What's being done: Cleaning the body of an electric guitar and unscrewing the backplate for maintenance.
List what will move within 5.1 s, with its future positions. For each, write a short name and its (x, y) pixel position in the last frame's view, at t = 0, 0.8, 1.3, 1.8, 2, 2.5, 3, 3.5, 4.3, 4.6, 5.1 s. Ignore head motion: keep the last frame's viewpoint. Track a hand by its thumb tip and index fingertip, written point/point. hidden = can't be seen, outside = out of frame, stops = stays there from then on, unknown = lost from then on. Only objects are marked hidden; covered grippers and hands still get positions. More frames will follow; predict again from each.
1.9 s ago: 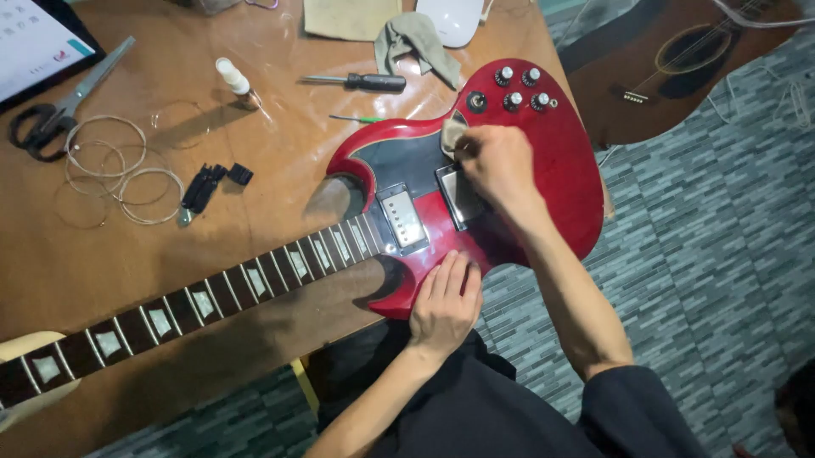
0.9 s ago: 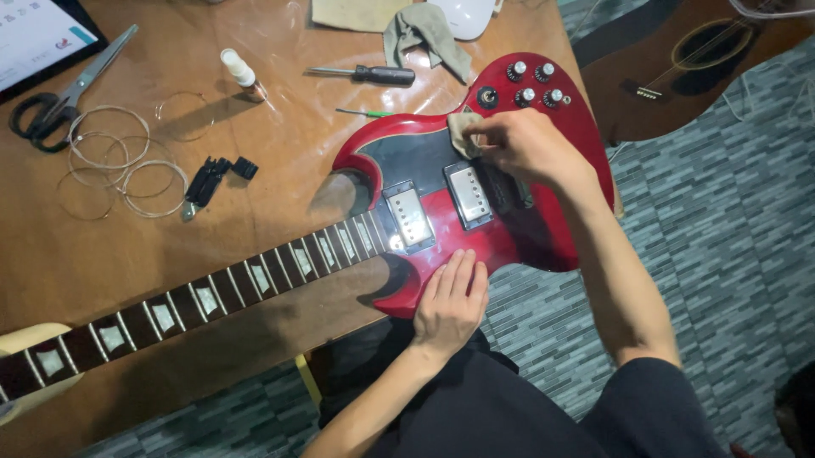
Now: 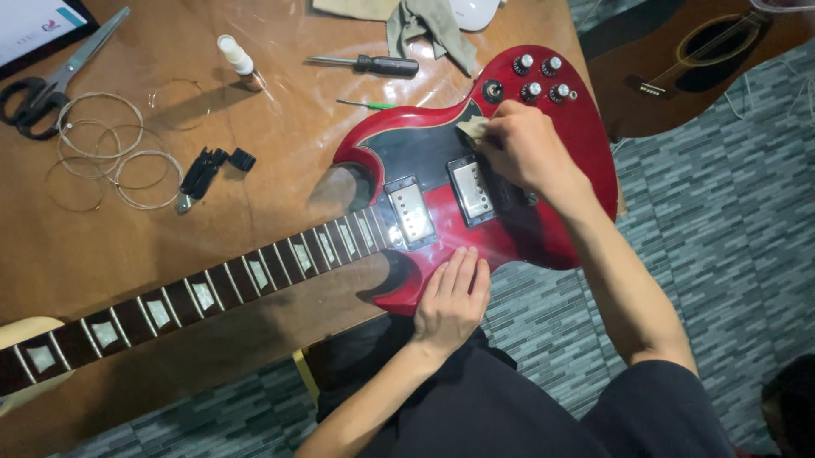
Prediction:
small beige polishing cloth: (474, 130) (481, 128) (476, 146) (478, 150) (481, 147) (487, 139) (493, 131) (476, 82) (452, 101) (434, 104) (355, 115)
right hand: (488, 145)/(485, 142) (499, 137)/(492, 134) (483, 149)/(474, 147) (482, 152)/(473, 149) (507, 118)/(503, 112) (493, 129)/(485, 126) (506, 144)/(495, 142) (481, 96)/(472, 97) (456, 117)/(442, 117) (444, 117)/(432, 122) (370, 138)/(356, 139)

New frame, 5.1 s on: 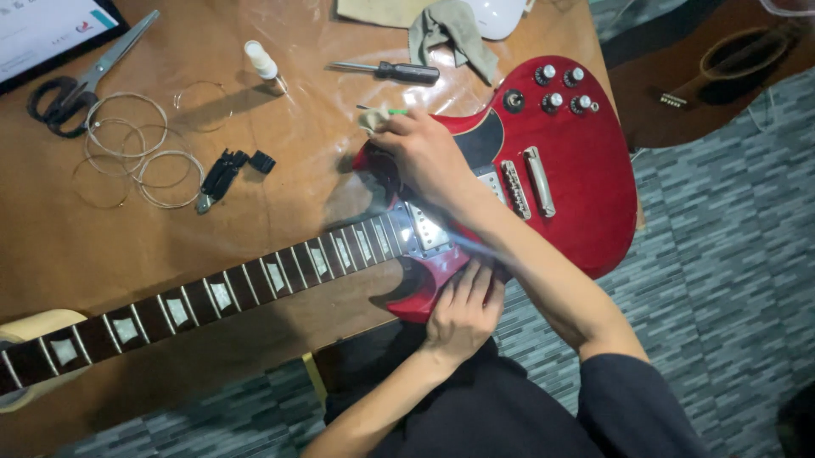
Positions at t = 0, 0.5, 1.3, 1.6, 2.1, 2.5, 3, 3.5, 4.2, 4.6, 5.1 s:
small beige polishing cloth: (374, 121) (417, 114) (430, 121) (477, 110) (462, 102) (399, 117) (380, 198) (497, 116) (391, 186) (456, 133) (459, 142)
left hand: (498, 289)/(497, 277) (503, 288)/(499, 273) (502, 291)/(501, 274) (500, 291)/(500, 274) (500, 292)/(500, 273) (500, 296)/(497, 278) (498, 296)/(498, 277) (502, 295)/(502, 277) (501, 294)/(498, 284) (446, 264)/(436, 266) (406, 205)/(390, 197)
right hand: (389, 144)/(375, 144) (426, 129)/(413, 125) (437, 135)/(422, 136) (482, 121)/(473, 128) (460, 116)/(452, 117) (403, 130)/(393, 138) (392, 207)/(394, 214) (516, 133)/(508, 132) (405, 195)/(400, 209) (474, 136)/(467, 138) (479, 148)/(467, 147)

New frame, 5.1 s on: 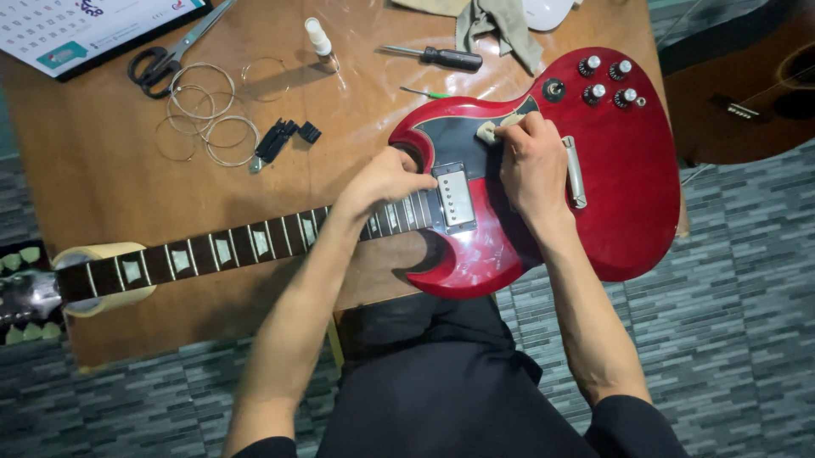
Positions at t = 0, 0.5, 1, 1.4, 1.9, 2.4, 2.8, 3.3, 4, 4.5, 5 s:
small beige polishing cloth: (492, 130) (476, 188) (487, 168) (475, 195) (505, 156) (479, 188) (493, 223) (525, 235) (509, 249) (478, 257) (487, 257)
left hand: (435, 187)/(421, 180) (432, 188)/(409, 156) (443, 201)/(442, 188) (453, 234)/(440, 186) (450, 240)/(438, 188) (451, 227)/(440, 188) (444, 223)/(438, 189) (438, 215)/(440, 188) stops
right hand: (511, 138)/(499, 135) (487, 211)/(473, 195) (496, 182)/(492, 173) (483, 221)/(475, 207) (517, 170)/(516, 163) (482, 205)/(474, 185) (488, 241)/(488, 235) (513, 249)/(516, 246) (517, 261)/(518, 263) (486, 273)/(476, 275) (504, 265)/(496, 265)

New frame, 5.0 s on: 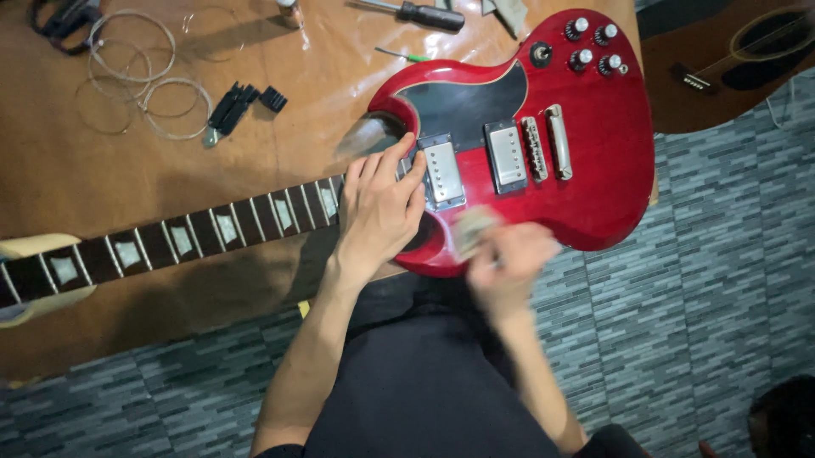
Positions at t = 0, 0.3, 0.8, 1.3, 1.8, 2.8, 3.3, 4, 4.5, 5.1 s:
small beige polishing cloth: (474, 230) (442, 247) (509, 231) (474, 300) (460, 295) (429, 246) (446, 256) (442, 250) (453, 251) (439, 241)
left hand: (421, 185)/(425, 159) (420, 185)/(424, 159) (424, 178)/(422, 153) (461, 266)/(466, 264) (431, 261)/(447, 272) (398, 219)/(395, 210) (421, 256)/(414, 244) (433, 271)/(422, 231) (386, 246)/(397, 239) (334, 244)/(367, 234)
right hand: (492, 238)/(483, 238) (461, 250)/(453, 254) (516, 246)/(516, 244) (503, 275)/(469, 242) (494, 271)/(487, 254) (378, 299)/(388, 258) (440, 285)/(433, 262) (470, 258)/(474, 238) (384, 269)/(410, 225) (418, 257)/(445, 201)

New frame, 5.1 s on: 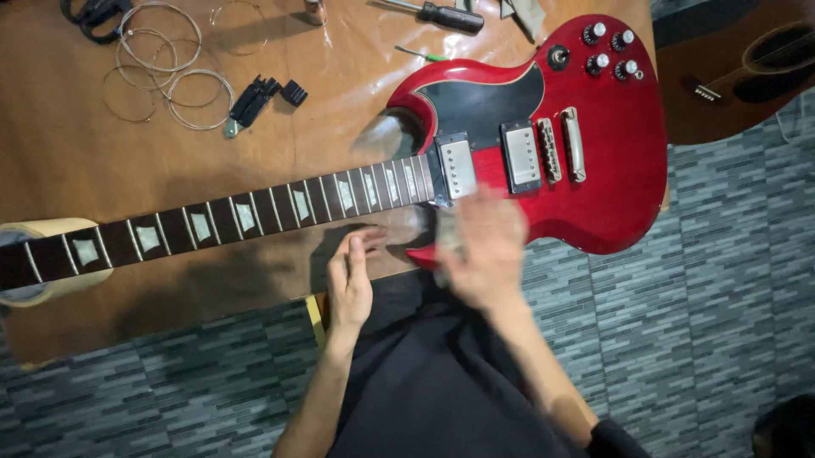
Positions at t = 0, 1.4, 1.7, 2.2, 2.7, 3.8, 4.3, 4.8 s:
small beige polishing cloth: (453, 238) (518, 211) (632, 165) (605, 115) (607, 127) (551, 88) (638, 86) (642, 132)
left hand: (351, 236)/(382, 228) (497, 269)/(486, 233) (512, 255)/(507, 213) (508, 247)/(539, 226) (517, 246)/(540, 225) stops
right hand: (432, 253)/(461, 199) (488, 215)/(545, 185) (618, 167)/(661, 157) (606, 106)/(644, 76) (587, 124)/(663, 93) (572, 98)/(552, 92) (656, 88)/(651, 82) (629, 166)/(640, 132)

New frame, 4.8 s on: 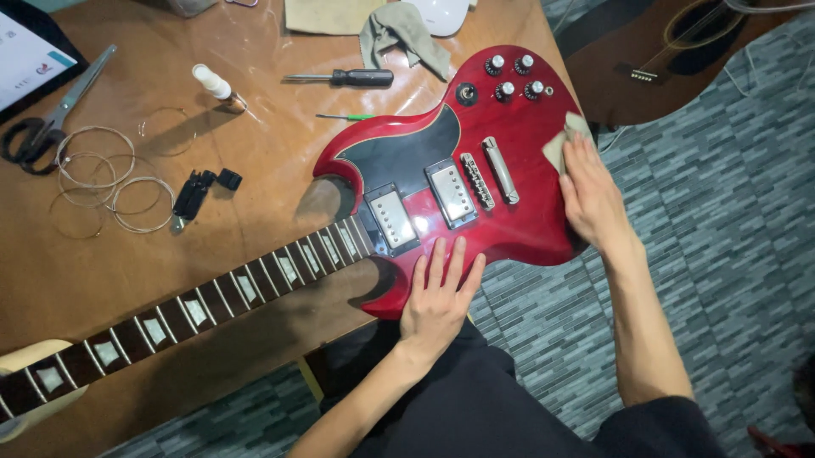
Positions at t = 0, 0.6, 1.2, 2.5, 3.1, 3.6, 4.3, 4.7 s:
small beige polishing cloth: (565, 142) (568, 119) (571, 132) (543, 38) (552, 54) (494, 28) (453, 78) (477, 71)
right hand: (562, 175)/(564, 142) (580, 161)/(564, 134) (562, 175)/(571, 139) (559, 46)/(553, 44) (557, 47)/(552, 42) (492, 24)/(487, 15) (492, 81)/(452, 71) (493, 90)/(495, 95)

